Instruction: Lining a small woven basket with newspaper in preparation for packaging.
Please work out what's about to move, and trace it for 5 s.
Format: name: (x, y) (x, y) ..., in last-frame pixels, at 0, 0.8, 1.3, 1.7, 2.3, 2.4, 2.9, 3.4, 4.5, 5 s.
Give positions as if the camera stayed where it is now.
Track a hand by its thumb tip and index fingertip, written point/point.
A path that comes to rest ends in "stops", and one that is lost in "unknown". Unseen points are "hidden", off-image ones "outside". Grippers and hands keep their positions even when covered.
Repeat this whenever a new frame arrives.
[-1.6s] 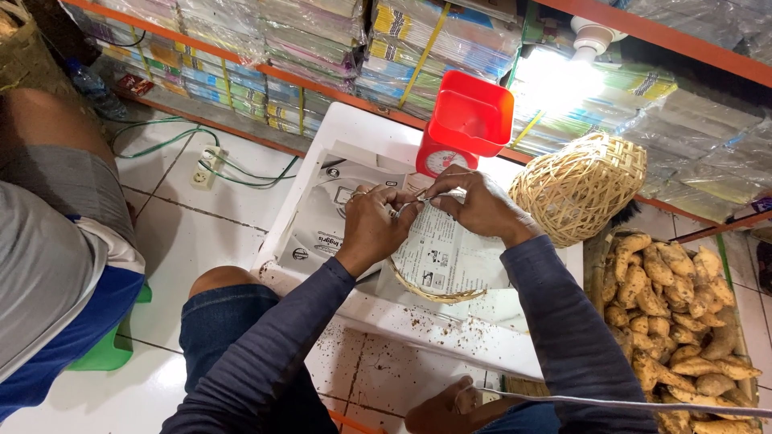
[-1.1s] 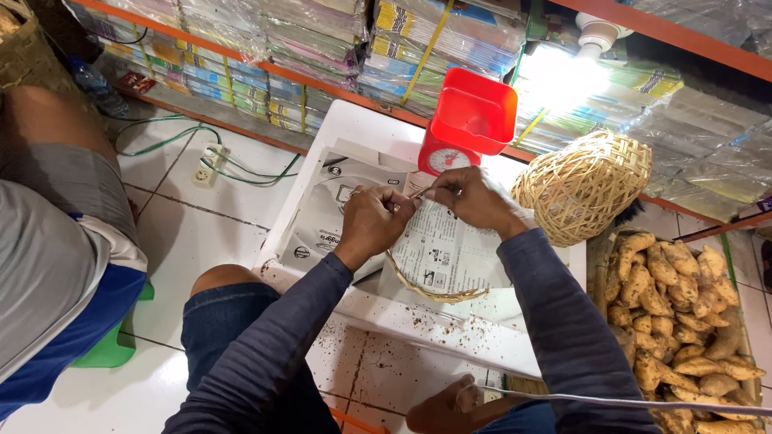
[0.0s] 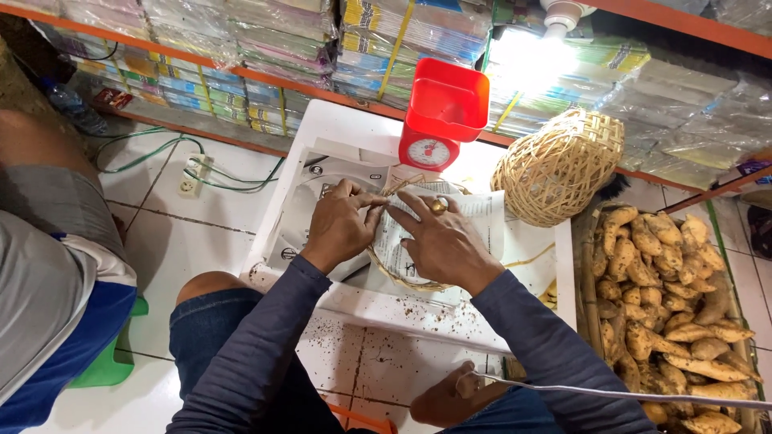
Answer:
printed newspaper sheet: (432, 231) (426, 233) (429, 232) (429, 233) (439, 230) (438, 231) (435, 227) (435, 227) (446, 229) (450, 229)
small woven basket: (421, 236) (420, 236) (421, 235) (421, 235) (430, 233) (428, 235) (424, 232) (425, 232) (432, 232) (438, 233)
left hand: (378, 209)/(383, 202) (377, 231)/(380, 209) (390, 251)/(386, 222) (388, 260)/(388, 225) (427, 277)/(428, 260) (434, 276)/(436, 264) (452, 270)/(446, 250) (476, 256)/(472, 250) (485, 178)/(512, 151) (492, 179)/(517, 157)
right hand: (406, 243)/(392, 214) (393, 242)/(392, 201) (396, 243)/(398, 203) (398, 250)/(396, 208) (499, 230)/(513, 224) (501, 240)/(511, 243) (490, 250)/(486, 254) (504, 243)/(498, 235) (487, 239)/(487, 236) (491, 244)/(484, 222)

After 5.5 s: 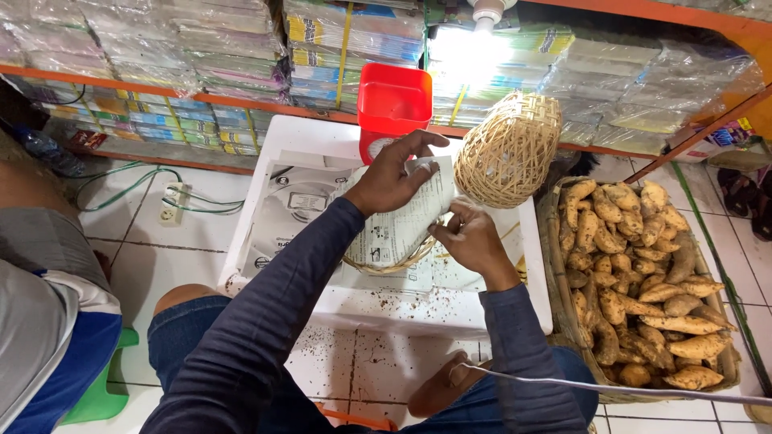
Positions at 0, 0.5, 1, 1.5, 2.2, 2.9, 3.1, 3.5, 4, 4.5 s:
left hand: (429, 166)/(445, 143) (424, 244)/(408, 229) (420, 241)/(417, 228) (421, 225)/(416, 203) (409, 263)/(403, 254) (409, 268)/(399, 263) (410, 269)/(405, 255) (417, 271)/(417, 253) stops
right hand: (432, 226)/(435, 221) (433, 227)/(437, 228) (434, 225)/(436, 230) (442, 229)/(433, 207) (448, 217)/(439, 197) (446, 242)/(428, 209) (445, 236)/(429, 212) (448, 232)/(432, 207) (443, 228)/(445, 220) (445, 238)/(445, 212)

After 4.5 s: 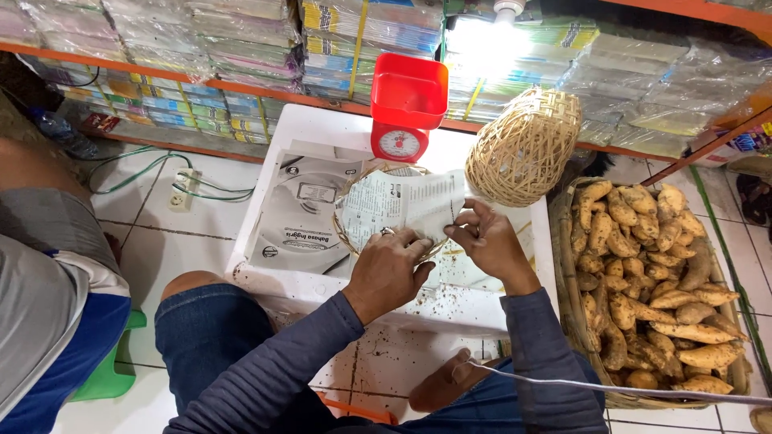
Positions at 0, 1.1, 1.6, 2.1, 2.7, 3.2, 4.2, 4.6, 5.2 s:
left hand: (431, 264)/(430, 246) (429, 264)/(433, 243) (440, 259)/(440, 244) (444, 240)/(441, 238) (444, 238)/(437, 240) (444, 256)/(443, 224) (409, 212)/(387, 171) (458, 169)/(457, 146) (446, 170)/(452, 175)
right hand: (455, 233)/(456, 207) (445, 219)/(452, 198) (448, 218)/(462, 203) (445, 220)/(461, 198) (449, 218)/(463, 196) (457, 201)/(474, 186) (456, 210)/(460, 207) (458, 212)/(464, 204) (448, 218)/(458, 207)

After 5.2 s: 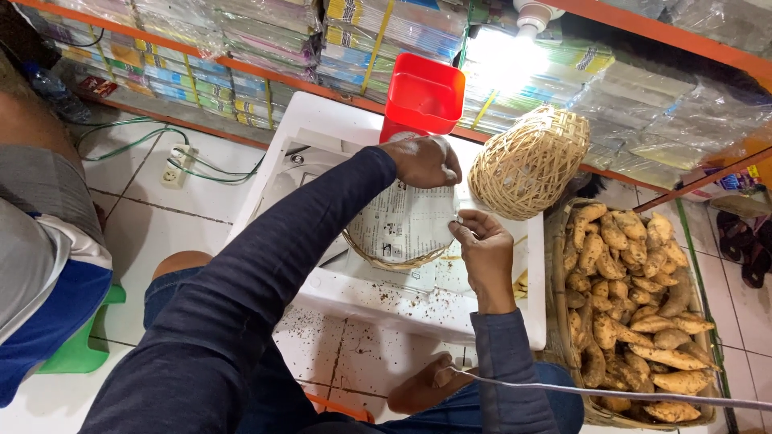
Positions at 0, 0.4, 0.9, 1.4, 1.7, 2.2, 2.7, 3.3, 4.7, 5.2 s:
left hand: (457, 175)/(462, 181) (449, 184)/(455, 184) (450, 179)/(452, 176) (442, 218)/(437, 197) (435, 231)/(446, 185) (396, 200)/(393, 168) (359, 192)/(347, 176) (364, 180)/(359, 182) (378, 189)/(371, 186) (377, 195)/(387, 189)
right hand: (453, 223)/(464, 213) (453, 223)/(459, 211) (459, 222)/(455, 228) (453, 229)/(460, 236) (433, 226)/(433, 212) (433, 235)/(441, 215) (437, 213)/(448, 210) (438, 210)/(453, 204) (441, 211)/(439, 205) (434, 227)/(424, 192)

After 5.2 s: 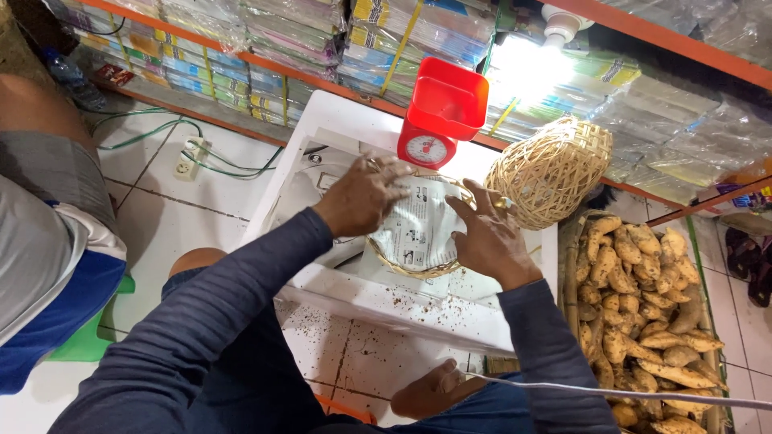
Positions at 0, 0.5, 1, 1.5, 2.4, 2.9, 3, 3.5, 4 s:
left hand: (398, 200)/(408, 195) (390, 214)/(399, 201) (376, 205)/(380, 196) (375, 210)/(393, 183) (393, 241)/(391, 207) (381, 247)/(378, 239) (375, 259)/(371, 242) (372, 248)/(370, 228) (397, 234)/(398, 211)
right hand: (454, 235)/(446, 200) (435, 239)/(443, 201) (443, 243)/(445, 214) (452, 261)/(446, 209) (457, 279)/(460, 261) (451, 275)/(456, 259) (454, 273)/(455, 260) (452, 271)/(458, 255) (421, 240)/(419, 204)

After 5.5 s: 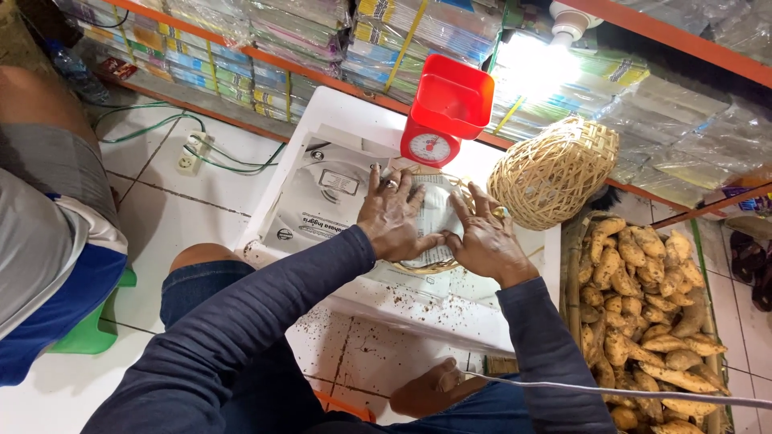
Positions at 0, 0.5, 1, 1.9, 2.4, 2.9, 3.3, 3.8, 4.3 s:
left hand: (446, 239)/(423, 190) (421, 249)/(398, 185) (397, 254)/(398, 228) (402, 227)/(397, 194) (383, 196)/(381, 177) (391, 201)/(390, 158) (384, 186)/(386, 179) (390, 184)/(396, 172) (388, 188)/(385, 191)
right hand: (443, 236)/(453, 196) (448, 250)/(461, 201) (432, 277)/(431, 230) (449, 278)/(446, 267) (452, 252)/(454, 237) (400, 189)/(396, 165) (406, 172)/(402, 165) (405, 181)/(398, 166) (401, 175)/(398, 176)

